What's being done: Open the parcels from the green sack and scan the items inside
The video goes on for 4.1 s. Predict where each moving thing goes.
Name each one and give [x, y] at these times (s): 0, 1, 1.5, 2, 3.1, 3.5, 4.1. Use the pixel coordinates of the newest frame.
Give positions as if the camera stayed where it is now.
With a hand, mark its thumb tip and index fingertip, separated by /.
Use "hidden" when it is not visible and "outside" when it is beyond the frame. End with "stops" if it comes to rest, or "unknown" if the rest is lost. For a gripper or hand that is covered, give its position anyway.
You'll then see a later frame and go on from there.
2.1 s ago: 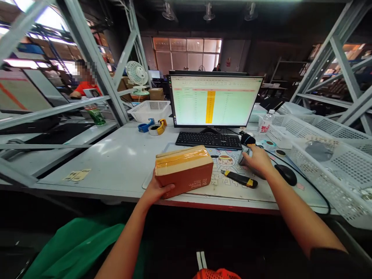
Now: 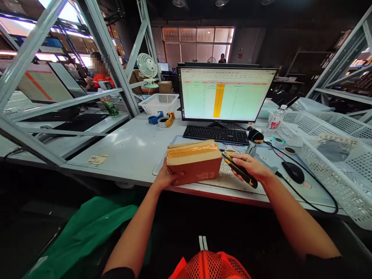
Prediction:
red-brown taped cardboard box: [194, 162] [192, 160] [185, 160] [194, 165] [190, 162] stops
black and yellow utility knife: [239, 170] [216, 163] [214, 178] [219, 158] [240, 169] stops
left hand: [186, 173]/[178, 156] [187, 168]/[191, 145] [179, 171]/[178, 148] [189, 181]/[177, 148] [191, 162]/[188, 157] [191, 162]/[187, 157] [193, 161]/[190, 151]
right hand: [231, 160]/[223, 157] [217, 169]/[208, 150] [219, 186]/[207, 167] [217, 161]/[203, 152] [198, 149]/[198, 141] [191, 150]/[196, 145] [194, 134]/[201, 142]

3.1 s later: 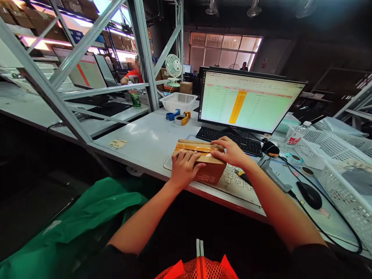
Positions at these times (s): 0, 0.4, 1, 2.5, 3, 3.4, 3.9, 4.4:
pale blue and pink product box: hidden hidden [205, 151] hidden hidden hidden [209, 157] [215, 168]
right hand: [212, 151]/[212, 143] [205, 150]/[209, 146] [209, 135]/[214, 145] unknown

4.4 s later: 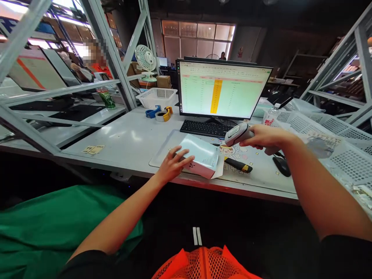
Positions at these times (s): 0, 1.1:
pale blue and pink product box: [199, 157] [183, 141]
left hand: [179, 161]/[193, 157] [181, 156]/[167, 147]

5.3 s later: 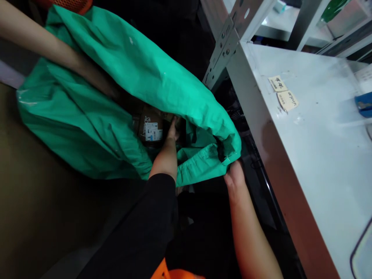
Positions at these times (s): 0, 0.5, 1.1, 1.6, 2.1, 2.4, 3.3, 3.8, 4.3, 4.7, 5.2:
cardboard box with green tape: hidden [151, 117] hidden hidden outside hidden outside hidden outside outside outside
left hand: [175, 117]/[180, 119] [164, 120]/[164, 122] unknown

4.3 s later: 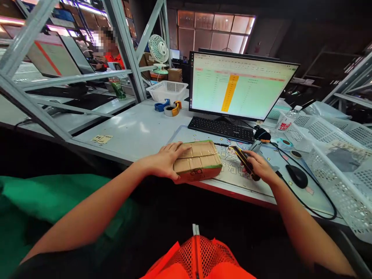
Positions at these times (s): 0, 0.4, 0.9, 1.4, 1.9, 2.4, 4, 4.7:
black and yellow utility knife: [245, 162] [236, 163] [238, 168] [258, 179] [248, 167] [249, 164] [250, 156] [246, 169]
cardboard box with green tape: [196, 161] [198, 163] [199, 164] [195, 155] [211, 159] [210, 158] [212, 162] [211, 163]
left hand: [179, 177]/[190, 146] [177, 180]/[175, 143] [184, 178]/[177, 142] [195, 177]/[170, 148] [198, 169]/[189, 139] [202, 168]/[202, 157] [211, 168]/[208, 147] [216, 175]/[217, 151]
right hand: [244, 158]/[238, 152] [230, 156]/[224, 150] [229, 160]/[224, 154] [251, 171]/[248, 163] [239, 166]/[239, 152] [240, 165]/[235, 151] [252, 162]/[245, 154] [212, 146]/[212, 148]

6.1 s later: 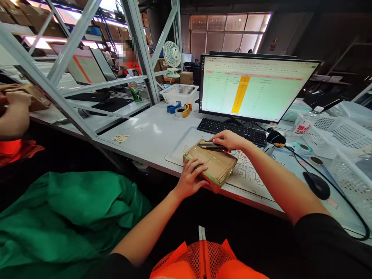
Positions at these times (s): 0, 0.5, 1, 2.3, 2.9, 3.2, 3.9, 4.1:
black and yellow utility knife: [213, 146] [256, 166] [257, 172] hidden [249, 168] stops
cardboard box with green tape: [210, 164] [212, 163] [216, 165] [211, 165] [218, 158] [210, 155] [216, 165] [216, 164]
left hand: [208, 182]/[206, 167] [207, 180]/[205, 167] [222, 159]/[217, 157] [206, 161]/[204, 150] [213, 162]/[208, 159] [190, 142]/[191, 140] [212, 152]/[206, 154] [219, 149]/[207, 151]
right hand: [212, 141]/[208, 143] [251, 163]/[251, 166] [264, 171]/[260, 170] [213, 152]/[213, 146] [224, 132]/[224, 133] [220, 138]/[218, 138] [254, 181]/[250, 189] [245, 184]/[247, 181]

